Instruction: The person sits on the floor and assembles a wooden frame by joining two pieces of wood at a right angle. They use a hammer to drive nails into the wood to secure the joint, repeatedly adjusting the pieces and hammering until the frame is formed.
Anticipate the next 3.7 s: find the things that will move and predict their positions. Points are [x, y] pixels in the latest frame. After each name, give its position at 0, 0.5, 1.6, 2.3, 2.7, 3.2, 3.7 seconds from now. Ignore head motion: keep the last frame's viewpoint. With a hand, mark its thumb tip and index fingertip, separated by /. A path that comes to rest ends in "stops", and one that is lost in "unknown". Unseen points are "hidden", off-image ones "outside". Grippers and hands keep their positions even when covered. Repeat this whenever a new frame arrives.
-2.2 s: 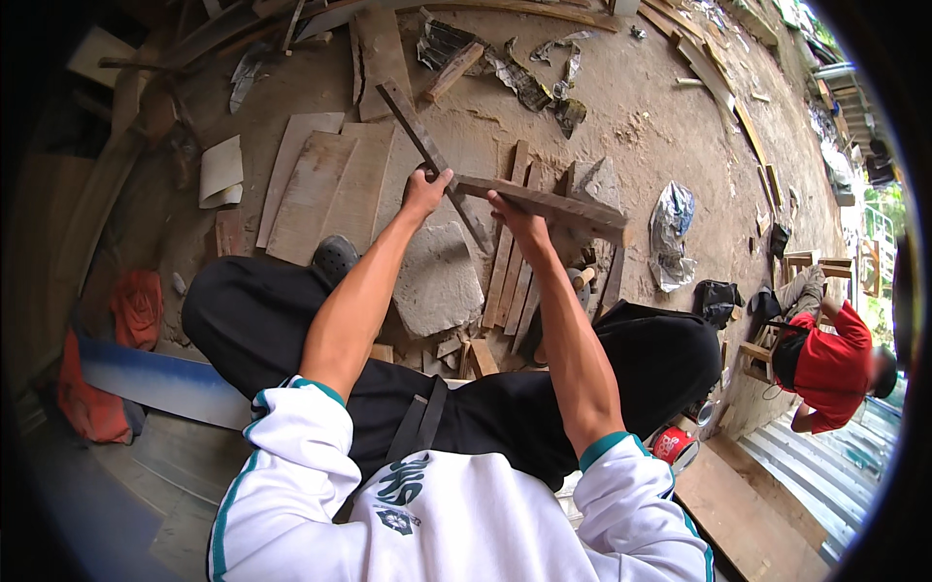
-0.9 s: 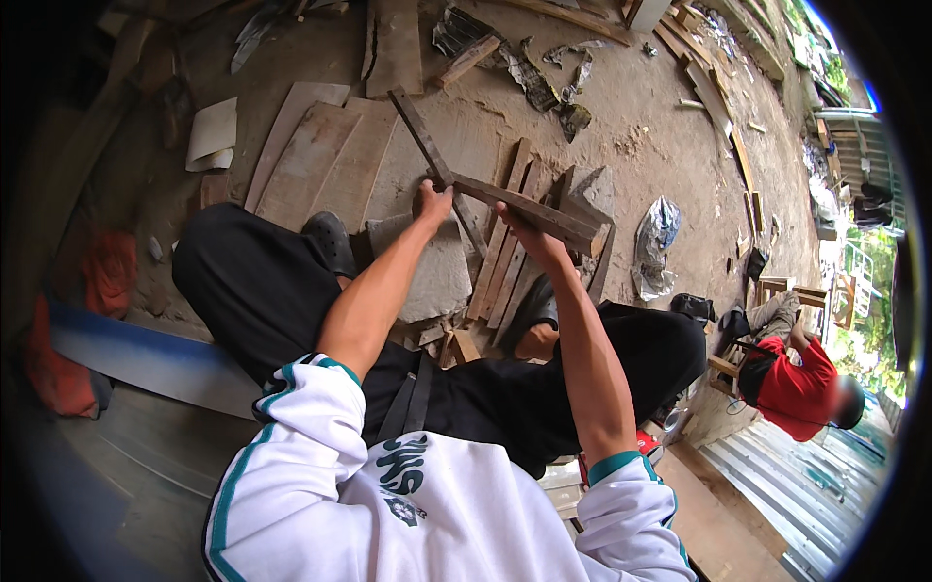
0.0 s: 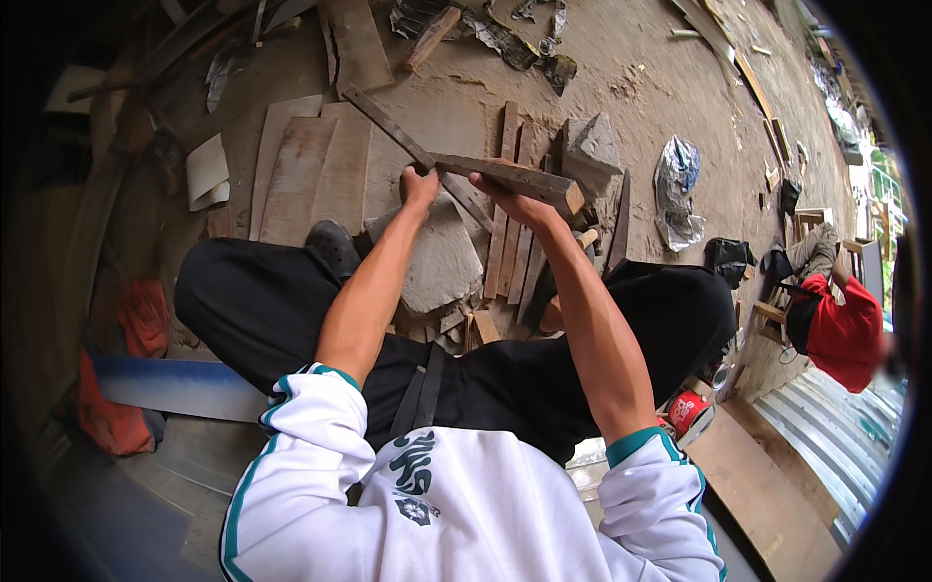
wooden slat with holes: [421, 157] [416, 158] [420, 153] [421, 151] [428, 155] [419, 128] [428, 115]
long thick wooden batten: [505, 176] [500, 187] [517, 181] [526, 175] [538, 179] [539, 158] [538, 133]
left hand: [438, 167]/[432, 172] [446, 155]/[434, 164] [434, 147]/[439, 161] [437, 156]/[431, 168] [435, 158]/[429, 171] [397, 178]/[384, 181] [417, 220]/[391, 208]
right hand: [470, 180]/[479, 172] [465, 185]/[475, 173] [447, 173]/[448, 160] [438, 178]/[438, 158] [436, 176]/[441, 156] [434, 151]/[442, 147] [437, 141]/[446, 139]

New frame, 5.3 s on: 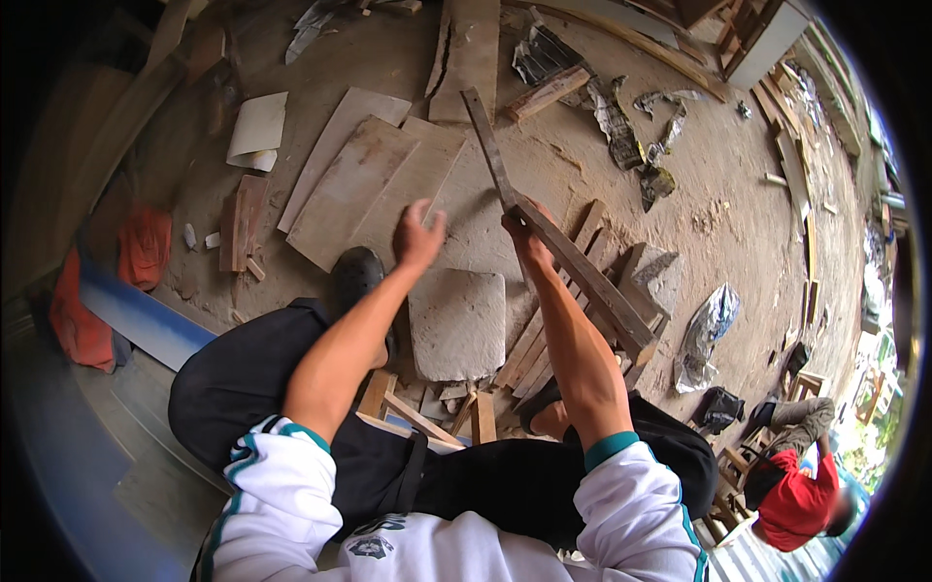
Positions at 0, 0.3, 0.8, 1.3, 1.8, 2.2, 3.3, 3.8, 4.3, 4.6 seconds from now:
wooden slat with holes: [504, 189] [507, 191] [506, 193] [500, 187] [478, 145] [456, 106] stops
long thick wooden batten: [582, 271] [590, 277] [589, 278] [572, 268] [555, 272] [545, 283] [546, 295] [543, 289] stops
rectangular plywood board: [351, 191] [353, 179] [352, 191] [370, 119] [532, 142] [553, 152] [554, 161] [552, 145] stops
left hand: [437, 213]/[421, 199] [360, 208]/[312, 198] [326, 216]/[290, 220] [321, 155]/[302, 182] [484, 135]/[431, 144] [510, 139]/[462, 151] [501, 138]/[456, 152] [495, 123]/[450, 138] [493, 123]/[449, 139] [484, 119]/[440, 136]

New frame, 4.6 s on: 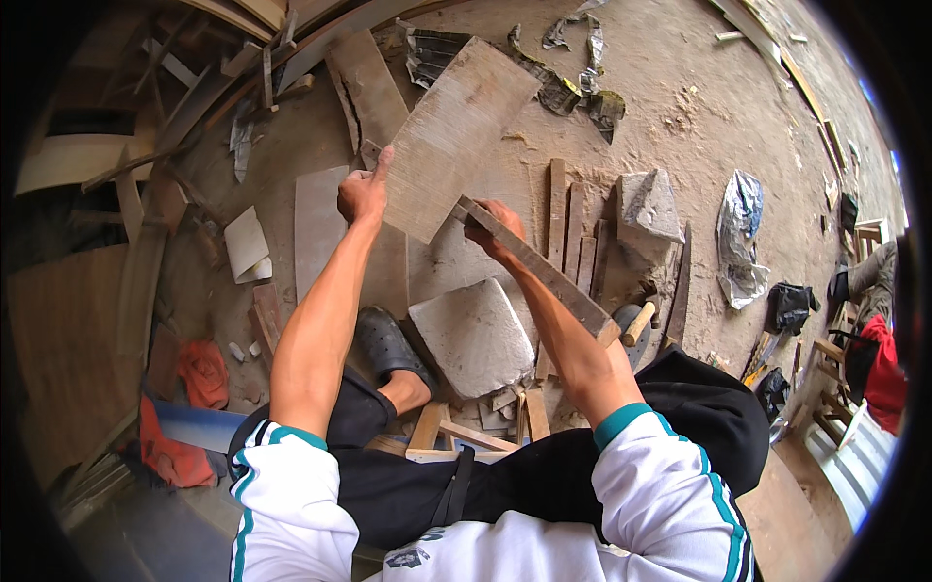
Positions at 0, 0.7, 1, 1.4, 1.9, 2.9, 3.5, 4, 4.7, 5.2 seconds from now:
wooden slat with holes: [371, 154] [501, 203] [525, 203] [526, 227] [518, 224] [476, 253] [470, 294] [461, 295] [447, 304] [421, 294]
long thick wooden batten: [539, 268] [615, 195] [646, 207] [640, 232] [632, 224] [597, 226] [571, 241] [527, 237] [465, 274] [451, 231]
rectangular plywood board: [456, 137] [351, 187] [319, 247] [346, 258] [334, 235] [344, 270] stops
left hand: [394, 152]/[374, 184] [304, 226]/[313, 253] [305, 277]/[316, 304] [319, 284]/[322, 305] [326, 283]/[313, 277] [409, 248]/[403, 232] [490, 321]/[491, 307] [472, 312]/[478, 307] [449, 308]/[453, 312] [428, 297]/[432, 297]
right hand: [467, 228]/[473, 204] [515, 230]/[521, 219] [531, 234]/[545, 224] [529, 254]/[538, 247] [522, 249]/[535, 242] [487, 280]/[495, 267] [500, 317]/[504, 304] [483, 325]/[501, 282] [532, 320]/[538, 323] [546, 338]/[549, 330]

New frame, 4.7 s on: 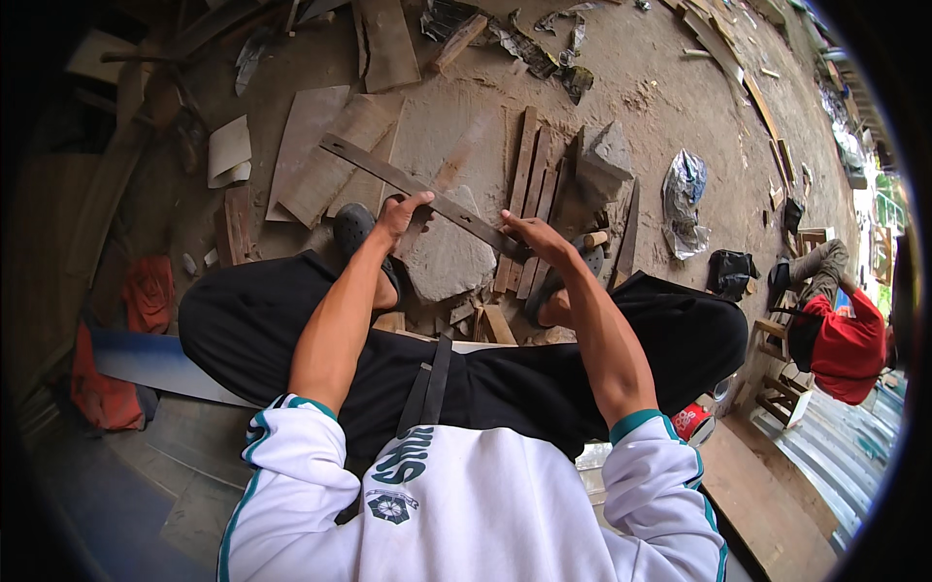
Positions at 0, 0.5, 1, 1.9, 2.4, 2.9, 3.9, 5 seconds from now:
wooden slat with holes: [427, 196] [410, 174] [416, 170] [421, 163] [437, 152] [424, 142] [421, 148] [450, 195]
long thick wooden batten: [449, 167] [449, 121] [463, 118] [491, 111] [528, 104] [511, 98] [511, 109] [514, 155]
left hand: [431, 194]/[431, 205] [418, 172]/[418, 181] [427, 174]/[426, 182] [444, 177]/[438, 184] [474, 181]/[462, 173] [466, 168]/[464, 172] [459, 172]/[454, 180] [465, 202]/[464, 207]
right hand: [503, 216]/[503, 232] [516, 228]/[517, 228] [503, 227]/[510, 217] [499, 231]/[502, 216] [499, 211]/[505, 190] [481, 206]/[491, 166] [476, 208]/[481, 171] [477, 210]/[484, 191]

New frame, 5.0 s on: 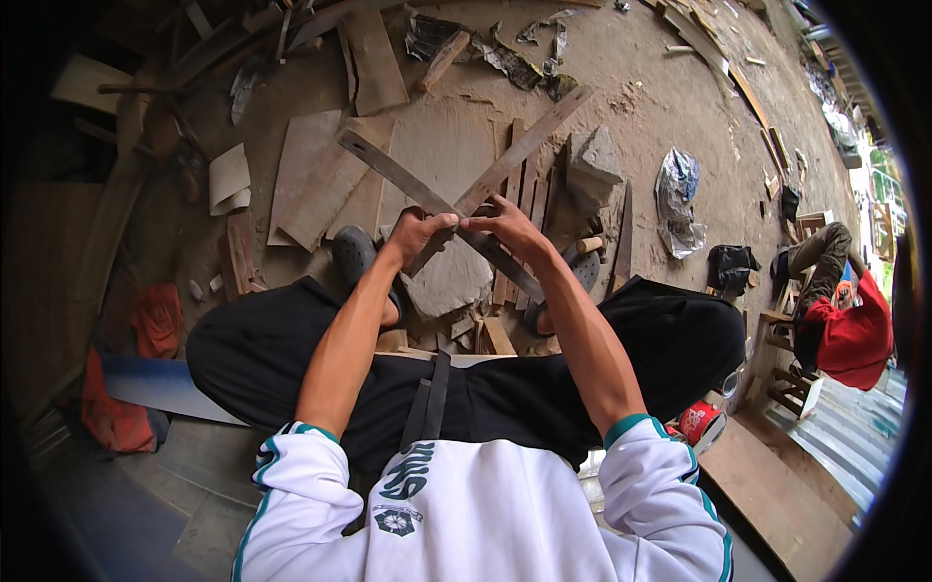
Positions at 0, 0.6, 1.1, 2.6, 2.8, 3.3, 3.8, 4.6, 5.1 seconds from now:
wooden slat with holes: [441, 212] [438, 246] [451, 233] [459, 237] [456, 239] [460, 227] stops
long thick wooden batten: [501, 169] [489, 213] [497, 202] [495, 206] [484, 208] [510, 207] [508, 206] [513, 204] [514, 201]
left hand: [455, 219]/[456, 224] [446, 249]/[446, 256] [455, 235]/[441, 232] [457, 237]/[435, 232] [457, 241]/[439, 234] [435, 255]/[435, 235] [435, 253]/[432, 234] [447, 243]/[437, 224] [464, 246]/[456, 222]
right hand: [468, 226]/[475, 207] [452, 253]/[463, 242] [463, 238]/[475, 227] [462, 240]/[473, 234] [462, 240]/[477, 232] [464, 236]/[475, 237] [466, 234]/[485, 231] [464, 265]/[475, 227] [598, 194]/[591, 201]

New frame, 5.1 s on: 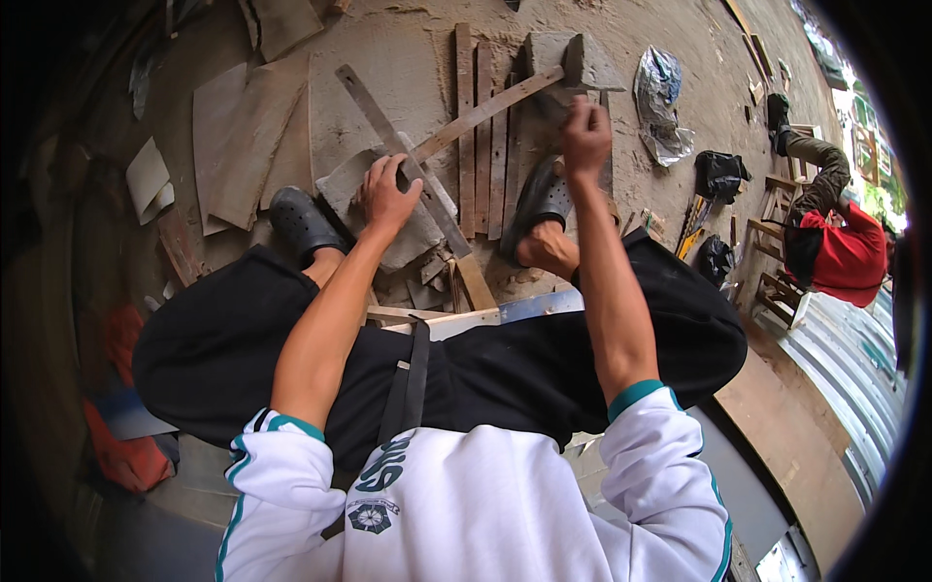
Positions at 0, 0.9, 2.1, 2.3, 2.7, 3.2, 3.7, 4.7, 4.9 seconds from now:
wooden-handled hammer: [545, 164] [523, 166] stops
left hand: [417, 182]/[402, 156] [407, 183]/[392, 162] [422, 182]/[391, 156] [423, 180]/[394, 154] [395, 180]/[377, 160] [383, 196]/[373, 175] [374, 199]/[366, 178] [420, 175]/[398, 142] [421, 175]/[401, 143]
right hand: [574, 104]/[566, 112] [525, 156]/[534, 160] [469, 170]/[470, 164] [431, 219]/[449, 184] [442, 221]/[448, 190] [446, 219]/[451, 185] [447, 218]/[449, 186] [443, 211]/[448, 183] [451, 173]/[446, 160]

